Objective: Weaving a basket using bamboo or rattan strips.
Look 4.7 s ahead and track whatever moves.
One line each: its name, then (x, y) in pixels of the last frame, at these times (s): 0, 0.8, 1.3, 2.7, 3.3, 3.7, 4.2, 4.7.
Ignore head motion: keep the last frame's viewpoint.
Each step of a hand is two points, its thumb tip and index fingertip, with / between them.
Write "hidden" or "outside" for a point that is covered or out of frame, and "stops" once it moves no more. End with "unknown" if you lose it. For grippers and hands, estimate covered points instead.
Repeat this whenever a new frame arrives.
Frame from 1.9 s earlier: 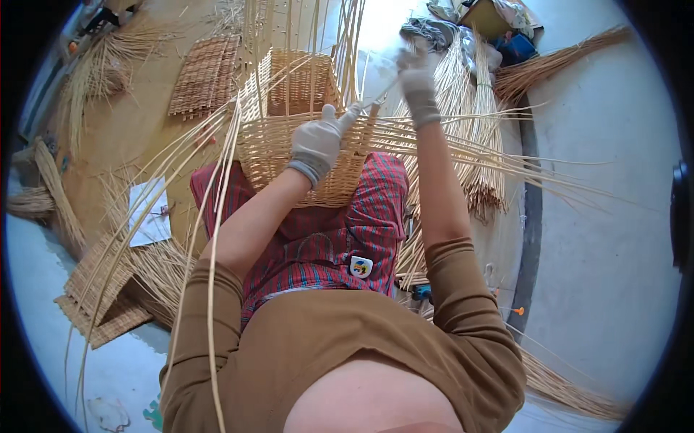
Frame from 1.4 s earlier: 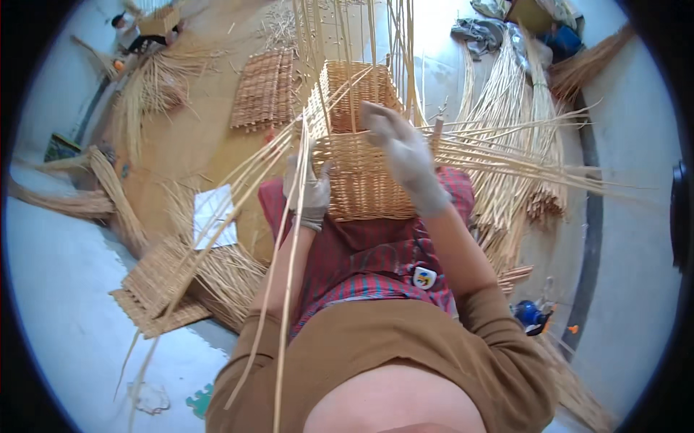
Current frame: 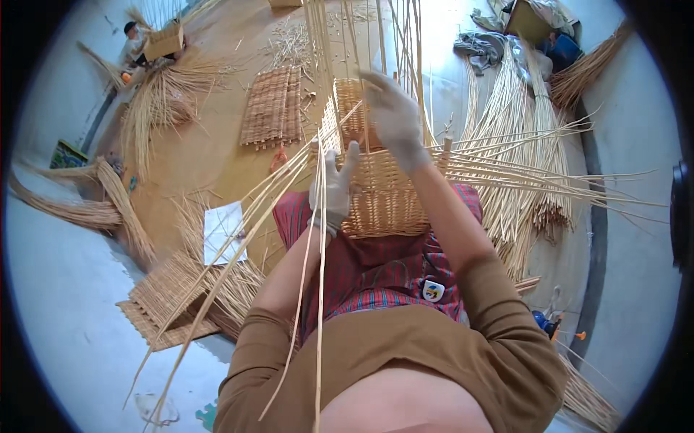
rectangular woven rattan basket: (380, 162) (378, 158) (367, 165) (365, 154) (370, 155) (372, 157) (380, 151) (380, 153)
left hand: (350, 185)/(357, 146) (388, 169)/(403, 133) (329, 179)/(316, 169) (345, 160)/(319, 134) (333, 151)/(312, 141) (371, 147)/(367, 151) (384, 148)/(385, 129) (421, 159)/(438, 136)
right hand: (374, 95)/(370, 81) (433, 100)/(434, 71) (418, 163)/(419, 132) (410, 147)/(407, 140) (399, 121)/(406, 104) (430, 143)/(430, 137) (468, 153)/(470, 149) (518, 123)/(509, 114)

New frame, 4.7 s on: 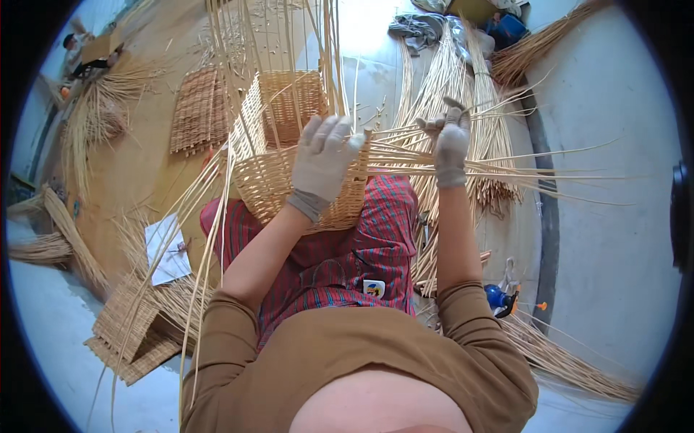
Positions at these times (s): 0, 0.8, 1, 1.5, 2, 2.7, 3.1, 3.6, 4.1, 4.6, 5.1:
rectangular woven rattan basket: (298, 154) (300, 153) (300, 153) (289, 157) (303, 149) (289, 153) (294, 150) (298, 154) (282, 155) (286, 153) (293, 152)
left hand: (344, 154)/(360, 128) (290, 135)/(297, 132) (351, 87)/(348, 73) (241, 174)/(219, 160) (243, 189)/(214, 168) (266, 178)/(273, 143) (313, 165)/(321, 128) (242, 191)/(235, 179) (258, 160)/(244, 133) (253, 150)/(227, 140) (300, 176)/(295, 139)
right hand: (452, 105)/(442, 96) (346, 142)/(374, 101) (351, 128)/(369, 118) (342, 116)/(357, 99) (254, 256)/(234, 257) (318, 98)/(325, 67) (359, 87)/(361, 56) (277, 212)/(265, 198) (315, 146)/(309, 145) (335, 131)/(343, 115) (322, 93)/(321, 69)

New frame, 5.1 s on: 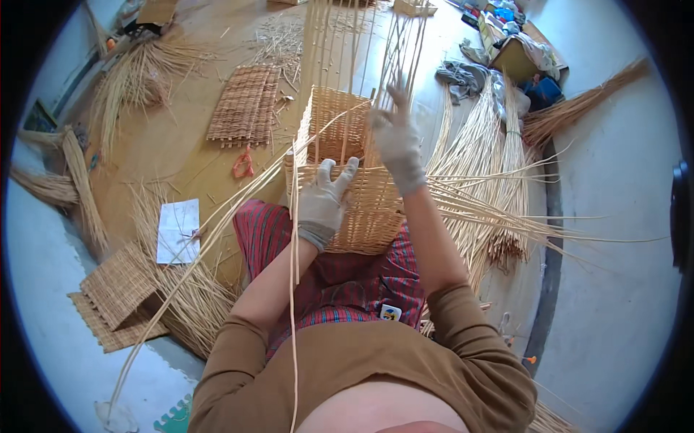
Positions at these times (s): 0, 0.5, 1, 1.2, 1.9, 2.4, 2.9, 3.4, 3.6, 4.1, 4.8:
rectangular woven rattan basket: (347, 173) (344, 172) (347, 183) (350, 190) stops
left hand: (346, 197)/(352, 162) (377, 196)/(390, 172) (301, 206)/(287, 187) (308, 230)/(288, 201) (281, 213)/(285, 184) (283, 207)/(283, 182) (313, 214)/(315, 183) (299, 212)/(320, 177) (328, 210)/(345, 177) (343, 202)/(335, 167) (258, 264)/(256, 253)
right hand: (393, 128)/(397, 106) (431, 162)/(441, 145) (419, 176)/(425, 163) (424, 186)/(439, 168) (294, 130)/(330, 134) (315, 149)/(320, 129) (381, 182)/(370, 181) (377, 149)/(383, 117) (402, 197)/(404, 179) (396, 194)/(399, 182) (312, 300)/(306, 293)

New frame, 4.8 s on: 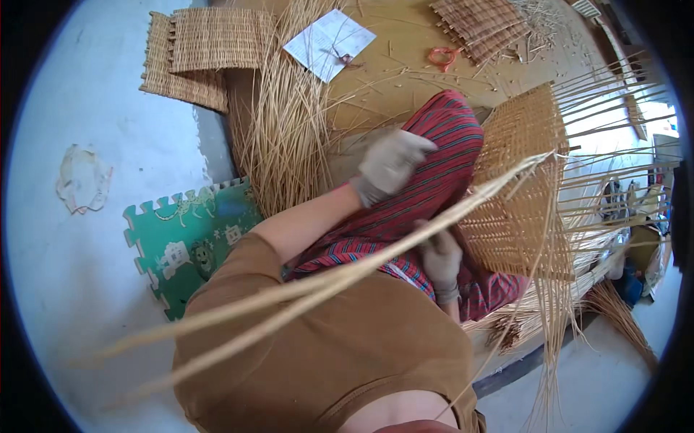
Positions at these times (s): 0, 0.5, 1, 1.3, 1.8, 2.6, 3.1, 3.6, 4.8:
single thin rattan strip: hidden hidden hidden hidden hidden (428, 206) (550, 333) (553, 294) hidden
left hand: (419, 157)/(428, 147) (333, 188)/(333, 181) (317, 163)/(312, 156) (309, 167)/(307, 157) (325, 160)/(323, 151) (423, 238)/(437, 234) (458, 281)/(461, 279) (450, 294)/(454, 286) (540, 236)/(566, 236)
right hand: (424, 235)/(428, 224) (384, 221)/(388, 218) (385, 222)/(387, 218) (387, 221)/(389, 220) (384, 220)/(387, 217) (423, 192)/(413, 180) (554, 352)/(560, 345) (551, 308)/(558, 308) (556, 340)/(565, 334)

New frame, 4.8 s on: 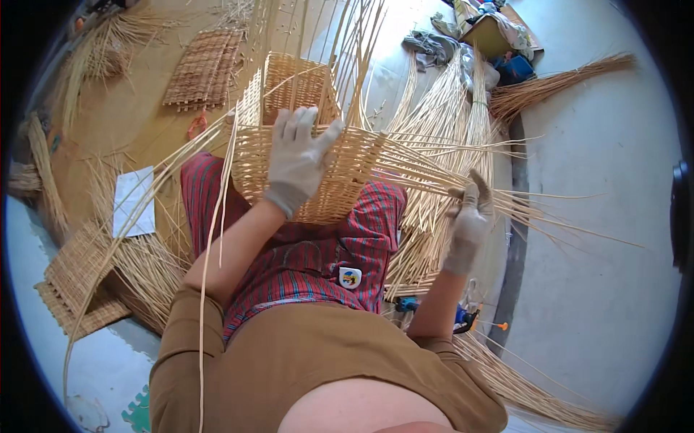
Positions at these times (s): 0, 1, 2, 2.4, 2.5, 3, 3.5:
rectangular woven rattan basket: (301, 141) (305, 140) (308, 150) (300, 141) (299, 141) (313, 150) (304, 139)
left hand: (328, 155)/(338, 127) (228, 135)/(244, 110) (257, 127)/(250, 121) (257, 128)/(250, 120) (262, 131)/(251, 119) (264, 120)/(250, 116) (250, 138)/(237, 124)
right hand: (462, 182)/(465, 167) (201, 215)/(198, 194) (277, 76)/(272, 61) (305, 119)/(324, 93) (305, 128)/(320, 103) (272, 76)/(256, 41) (366, 136)/(369, 127)

